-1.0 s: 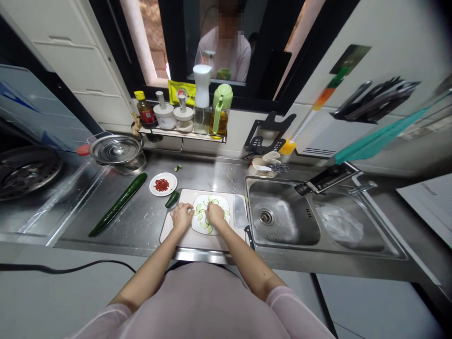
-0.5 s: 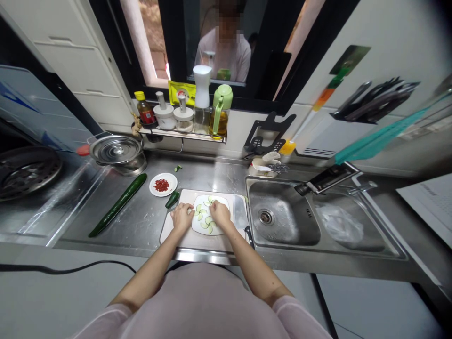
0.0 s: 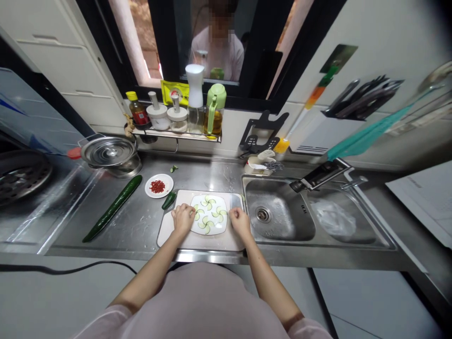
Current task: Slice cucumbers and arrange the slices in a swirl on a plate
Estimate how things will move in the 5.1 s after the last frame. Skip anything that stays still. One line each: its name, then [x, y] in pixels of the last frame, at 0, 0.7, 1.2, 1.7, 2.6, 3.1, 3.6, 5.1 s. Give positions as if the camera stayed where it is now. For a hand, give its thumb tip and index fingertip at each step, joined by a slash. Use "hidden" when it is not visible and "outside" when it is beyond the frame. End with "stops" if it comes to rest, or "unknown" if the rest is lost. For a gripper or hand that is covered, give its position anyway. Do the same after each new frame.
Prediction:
small red garnish piece: hidden hidden hidden hidden hidden hidden [170, 174] [209, 189]
left hand: [194, 211]/[194, 211] [180, 206]/[180, 203] [170, 201]/[170, 198] [156, 178]/[158, 177] [163, 180]/[163, 181] [165, 173]/[164, 175] [170, 171]/[169, 172] [210, 188]/[208, 190]
right hand: [232, 211]/[230, 213] [238, 214]/[236, 216] [235, 215]/[234, 217] [234, 217]/[234, 219] [230, 218]/[230, 220] [230, 218]/[230, 221] [223, 210]/[224, 214] [212, 189]/[211, 191]

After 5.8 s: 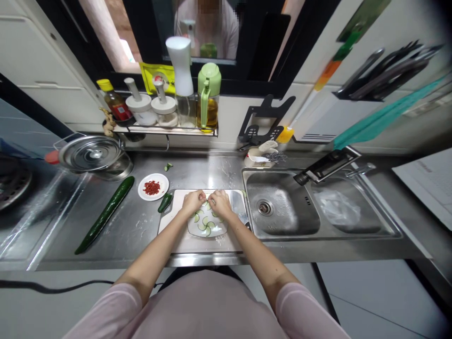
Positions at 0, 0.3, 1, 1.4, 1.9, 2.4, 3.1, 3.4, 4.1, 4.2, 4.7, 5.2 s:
small red garnish piece: hidden hidden hidden hidden hidden hidden hidden hidden hidden hidden [164, 172] [181, 173]
left hand: [205, 199]/[205, 198] [205, 199]/[206, 200] [206, 199]/[207, 200] [205, 198]/[206, 198] [200, 212]/[200, 212] [196, 219]/[195, 218] [151, 187]/[151, 186] [151, 178]/[151, 178] [159, 181]/[158, 180] [160, 181]/[159, 180] [166, 171]/[166, 173] [183, 175]/[181, 172]
right hand: [210, 200]/[209, 201] [209, 200]/[208, 201] [210, 199]/[210, 200] [212, 197]/[211, 198] [230, 203]/[227, 204] [238, 215]/[235, 215] [237, 215]/[236, 214] [238, 215]/[236, 214] [239, 216]/[238, 216] [239, 216]/[238, 216] [238, 216]/[238, 216] [230, 209]/[228, 209]

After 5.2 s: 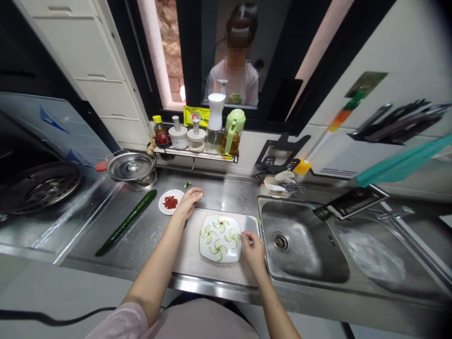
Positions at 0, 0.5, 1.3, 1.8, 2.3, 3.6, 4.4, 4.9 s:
small red garnish piece: [201, 192] [229, 215] [232, 220] [238, 225] [239, 234] [234, 235] stops
left hand: [203, 194]/[201, 191] [226, 215]/[224, 209] [229, 222]/[231, 216] [224, 223]/[224, 216] [223, 229]/[224, 226] [230, 236]/[231, 236] stops
right hand: [244, 234]/[241, 235] [234, 219]/[232, 222] [235, 222]/[234, 226] [241, 225]/[239, 228] [243, 234]/[241, 236] [234, 237]/[233, 238] [240, 236]/[238, 236] [236, 243]/[237, 240]

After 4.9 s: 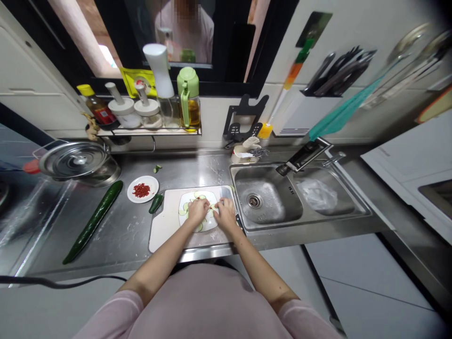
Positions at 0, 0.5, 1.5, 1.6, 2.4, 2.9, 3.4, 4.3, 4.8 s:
small red garnish piece: hidden hidden hidden hidden hidden hidden [138, 177] [193, 191] [197, 199]
left hand: [207, 205]/[209, 206] [198, 203]/[199, 202] [138, 184]/[138, 181] [132, 183]/[132, 181] [141, 180]/[139, 181] [140, 179]/[139, 180] [139, 174]/[136, 173] [190, 192]/[184, 186] [197, 203]/[193, 197]
right hand: [215, 211]/[215, 208] [222, 207]/[221, 205] [225, 207]/[226, 206] [224, 207]/[226, 206] [227, 205]/[228, 205] [227, 207]/[228, 207] [224, 208]/[224, 207] [197, 192]/[197, 194] [199, 200]/[200, 203]

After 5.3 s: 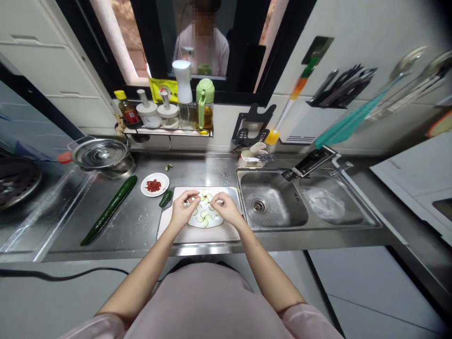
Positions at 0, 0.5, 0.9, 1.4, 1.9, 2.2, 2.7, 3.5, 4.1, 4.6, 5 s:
small red garnish piece: [211, 202] [205, 216] stops
small red garnish piece: hidden hidden hidden hidden hidden hidden hidden hidden hidden [157, 183] [181, 188]
left hand: [200, 199]/[199, 194] [198, 213]/[199, 210] [200, 215]/[202, 213] [201, 216]/[203, 216] [202, 216]/[203, 217] [201, 216]/[203, 217] [201, 214]/[203, 213] [142, 189]/[143, 186] [146, 187]/[146, 187] [157, 182]/[156, 183] [181, 186]/[180, 187]
right hand: [211, 202]/[212, 205] [207, 215]/[208, 218] [206, 215]/[207, 219] [206, 216]/[207, 219] [207, 215]/[207, 218] [207, 215]/[207, 218] [209, 211]/[208, 213] [214, 205]/[212, 207] [217, 208]/[214, 209] [218, 204]/[215, 205] [211, 199]/[208, 200]

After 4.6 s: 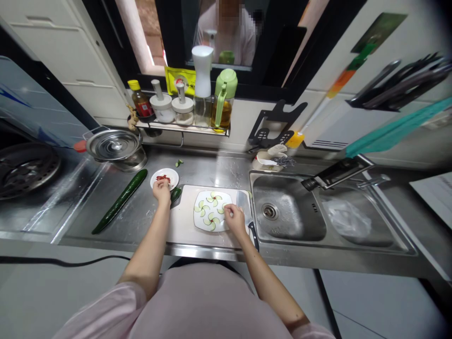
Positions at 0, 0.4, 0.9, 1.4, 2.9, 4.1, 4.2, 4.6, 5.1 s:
small red garnish piece: [166, 180] [190, 189] [205, 197] [204, 199] [202, 206] stops
left hand: [166, 179]/[166, 180] [190, 187]/[189, 188] [204, 198]/[202, 197] [203, 201]/[202, 197] [197, 206]/[198, 205] [199, 206]/[200, 207] [199, 206]/[200, 207] [199, 205]/[200, 205] [194, 203]/[196, 202]
right hand: [228, 210]/[224, 210] [221, 204]/[218, 205] [207, 198]/[206, 200] [207, 201]/[206, 203] [204, 206]/[204, 208] [204, 205]/[204, 206] [205, 205]/[205, 206] [204, 205]/[204, 206] [211, 202]/[209, 203]

